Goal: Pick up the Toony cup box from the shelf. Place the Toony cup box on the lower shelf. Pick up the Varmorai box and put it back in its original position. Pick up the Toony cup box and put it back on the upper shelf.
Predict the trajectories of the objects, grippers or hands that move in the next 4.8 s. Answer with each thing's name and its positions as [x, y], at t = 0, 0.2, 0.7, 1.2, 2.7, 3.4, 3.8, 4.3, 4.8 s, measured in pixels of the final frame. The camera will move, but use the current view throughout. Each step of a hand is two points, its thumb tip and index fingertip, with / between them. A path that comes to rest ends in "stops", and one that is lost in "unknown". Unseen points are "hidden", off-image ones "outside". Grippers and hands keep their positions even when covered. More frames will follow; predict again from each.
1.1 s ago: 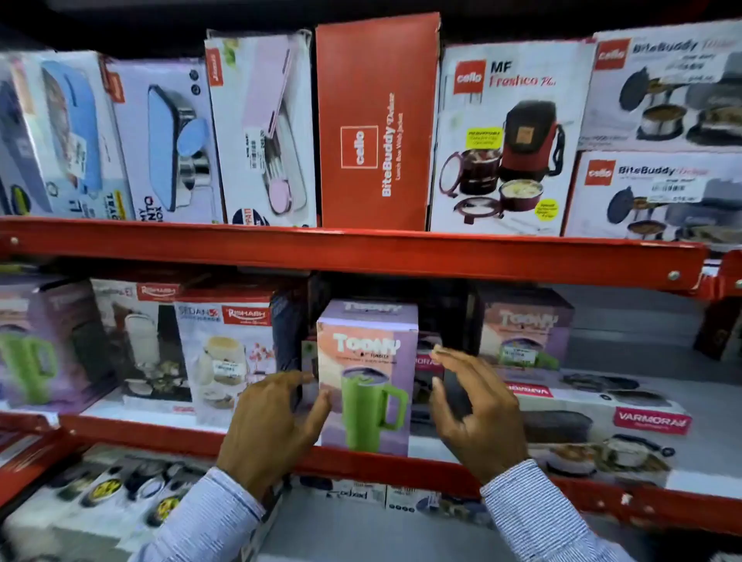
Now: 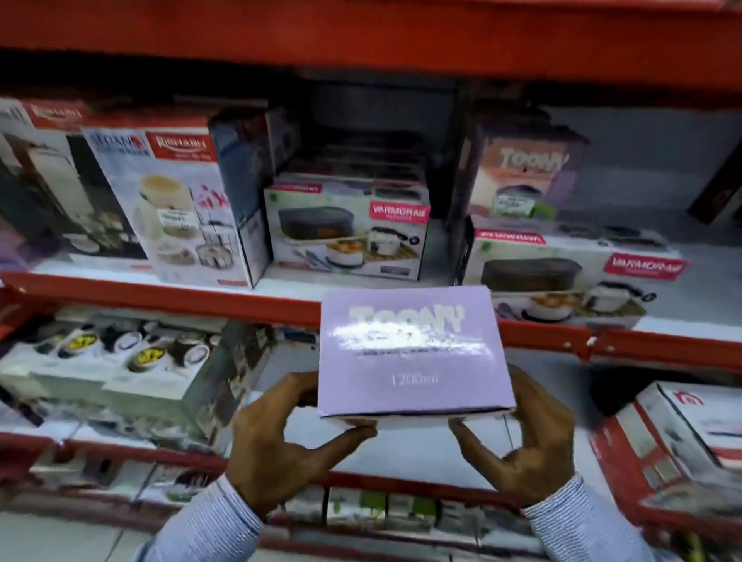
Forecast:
purple Toony cup box: [412, 362] [403, 400] [394, 413] [399, 404] [399, 404] [399, 404] [396, 411] [426, 376] [592, 216]
white and pink Varmora lunch box carton: [570, 276] [570, 276] [570, 276] [570, 276] [335, 251] stops
left hand: [373, 439]/[343, 371] [383, 452]/[368, 409] [348, 443]/[350, 403] [481, 299]/[450, 253] [270, 276]/[245, 242] [296, 360]/[281, 327] [373, 443]/[363, 394] [397, 413]/[374, 350] [545, 275]/[504, 202]
right hand: [458, 412]/[471, 370] [442, 446]/[452, 395] [438, 444]/[441, 408] [648, 305]/[690, 286] [424, 287]/[430, 254] [482, 346]/[485, 331] [425, 449]/[425, 404] [464, 412]/[471, 366] [633, 277]/[646, 226]

